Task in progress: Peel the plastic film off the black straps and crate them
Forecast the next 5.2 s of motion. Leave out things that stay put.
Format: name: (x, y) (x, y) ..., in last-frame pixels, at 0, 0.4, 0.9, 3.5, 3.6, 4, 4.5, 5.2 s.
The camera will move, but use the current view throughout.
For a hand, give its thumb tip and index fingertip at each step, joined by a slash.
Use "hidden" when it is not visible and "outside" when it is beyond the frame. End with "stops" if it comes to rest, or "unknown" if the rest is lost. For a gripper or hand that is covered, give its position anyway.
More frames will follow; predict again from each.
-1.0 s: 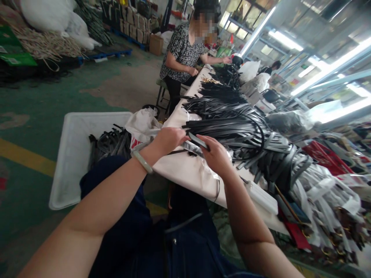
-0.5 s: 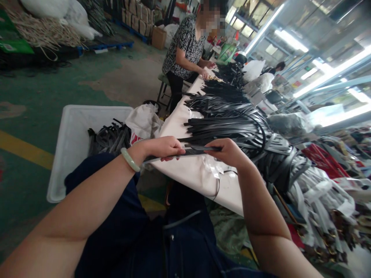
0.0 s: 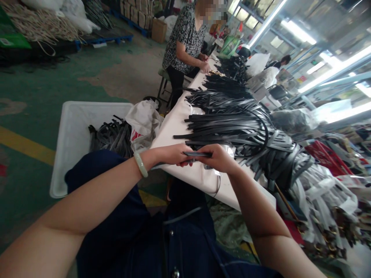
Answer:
black strap in plastic film: (194, 155) (195, 157) (207, 158) hidden hidden hidden hidden hidden
clear plastic sleeve: hidden hidden hidden hidden hidden (224, 167) (181, 185) (191, 155)
left hand: (195, 160)/(190, 165) (186, 165)/(178, 169) (208, 163)/(200, 169) (213, 164)/(211, 164) (212, 164)/(210, 164) (214, 184)/(207, 186) (196, 150)/(183, 142) (196, 154)/(189, 155)
right hand: (199, 158)/(198, 159) (215, 157)/(215, 157) (211, 159)/(211, 161) (212, 153)/(207, 142) (210, 151)/(205, 140) (211, 146)/(207, 137) (210, 146)/(207, 138) (196, 153)/(197, 156)

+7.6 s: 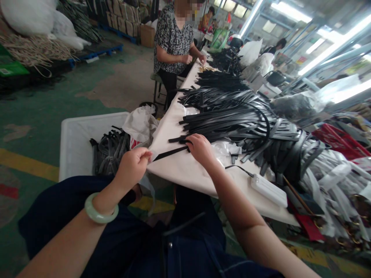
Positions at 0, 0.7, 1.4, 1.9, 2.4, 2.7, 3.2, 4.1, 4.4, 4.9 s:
clear plastic sleeve: (147, 184) (148, 189) (160, 176) (160, 180) (160, 185) (165, 187) (166, 188) (173, 180) (173, 179) (181, 180)
black strap: (180, 140) (180, 152) (186, 167) (184, 167) (182, 168) (184, 173) (187, 168) (192, 168) (198, 167) (208, 170)
left hand: (151, 154)/(150, 163) (156, 157)/(153, 167) (164, 155)/(161, 166) (174, 164)/(173, 171) (173, 175)/(179, 170) (176, 180)/(184, 169) (178, 176)/(182, 161) (185, 168)/(185, 155) (185, 168)/(186, 156) (188, 171)/(191, 156)
right hand: (185, 145)/(184, 141) (188, 158)/(188, 157) (186, 170)/(189, 175) (187, 168)/(193, 171) (186, 168)/(190, 170) (192, 172)/(193, 173) (194, 167)/(195, 168) (199, 164)/(203, 166) (208, 161)/(211, 163) (228, 154)/(209, 167)

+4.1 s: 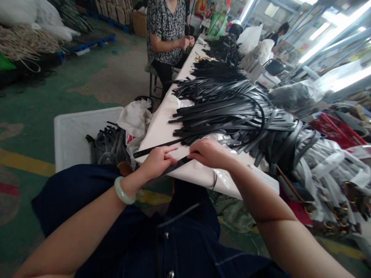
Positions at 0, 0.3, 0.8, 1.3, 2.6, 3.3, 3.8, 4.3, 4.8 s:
clear plastic sleeve: (164, 173) (164, 172) (171, 172) (174, 176) (178, 180) (190, 184) (191, 172) (92, 128) hidden
black strap: (183, 161) (189, 160) (198, 162) (202, 163) (184, 178) (191, 182) (192, 172) (96, 126) hidden
left hand: (176, 161)/(177, 148) (176, 161)/(178, 149) (178, 164)/(182, 149) (186, 165)/(185, 153) (178, 189)/(169, 197) (187, 181)/(185, 189) (185, 181)/(174, 186) (48, 173)/(43, 183) unknown
right hand: (190, 156)/(195, 158) (199, 153)/(203, 156) (218, 146)/(200, 160) (191, 160)/(182, 149) (193, 176)/(198, 179) (186, 181)/(191, 183) (200, 170)/(202, 171) (133, 93)/(133, 106) (109, 107)/(116, 106)

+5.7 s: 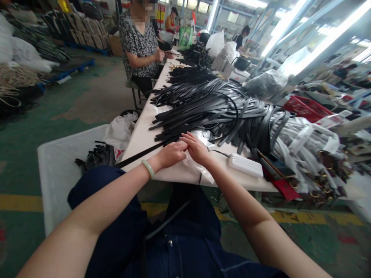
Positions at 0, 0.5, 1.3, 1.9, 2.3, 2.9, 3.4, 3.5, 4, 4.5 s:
black strap: (141, 154) (141, 154) (141, 154) (139, 161) (162, 138) (160, 164) (159, 172) stops
clear plastic sleeve: (188, 157) (167, 168) (119, 194) (115, 182) (110, 185) (121, 186) (124, 185) stops
right hand: (189, 147)/(180, 139) (181, 143)/(175, 136) (154, 158)/(151, 154) (138, 158)/(140, 154) (150, 148)/(150, 149) (156, 167)/(162, 171) (156, 170)/(165, 172) stops

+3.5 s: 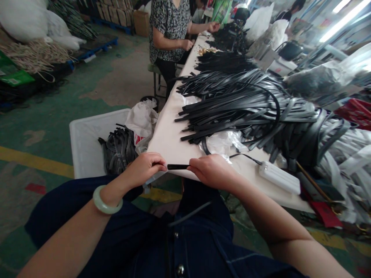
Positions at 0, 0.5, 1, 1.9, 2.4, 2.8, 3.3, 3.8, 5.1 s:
black strap: (182, 167) (182, 164) (182, 165) (177, 173) (180, 163) (180, 157) (185, 161) (180, 158) (200, 158)
clear plastic sleeve: (154, 178) (154, 178) (155, 179) (168, 179) (157, 182) (158, 170) (160, 174) (163, 167) (188, 165)
left hand: (164, 167)/(166, 171) (164, 168)/(165, 172) (164, 169)/(166, 173) (172, 172)/(168, 178) (171, 165)/(167, 170) (166, 162)/(163, 167) (171, 164)/(168, 167) (173, 159)/(171, 162) (183, 188)/(181, 191)
right hand: (189, 169)/(195, 170) (189, 166)/(196, 169) (189, 168)/(195, 169) (182, 175)/(189, 174) (183, 165)/(187, 163) (189, 156)/(193, 157) (200, 155)/(204, 157) (189, 155)/(195, 157) (217, 136)/(195, 148)

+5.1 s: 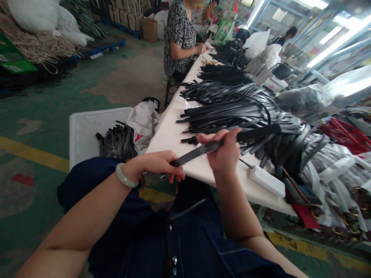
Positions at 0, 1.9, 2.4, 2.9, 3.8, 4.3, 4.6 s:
black strap: (200, 151) (158, 129) (106, 141) hidden hidden hidden hidden
clear plastic sleeve: (190, 156) (152, 128) (107, 142) hidden hidden hidden hidden
clear plastic sleeve: hidden hidden hidden hidden (205, 154) (190, 162) (177, 169)
left hand: (184, 176)/(181, 180) (106, 150)/(103, 155) unknown
right hand: (217, 132)/(196, 142) (201, 103)/(190, 107) (106, 113)/(108, 118) (213, 146)/(209, 141) (207, 137)/(203, 130) (211, 136)/(206, 130) (189, 183)/(178, 171)

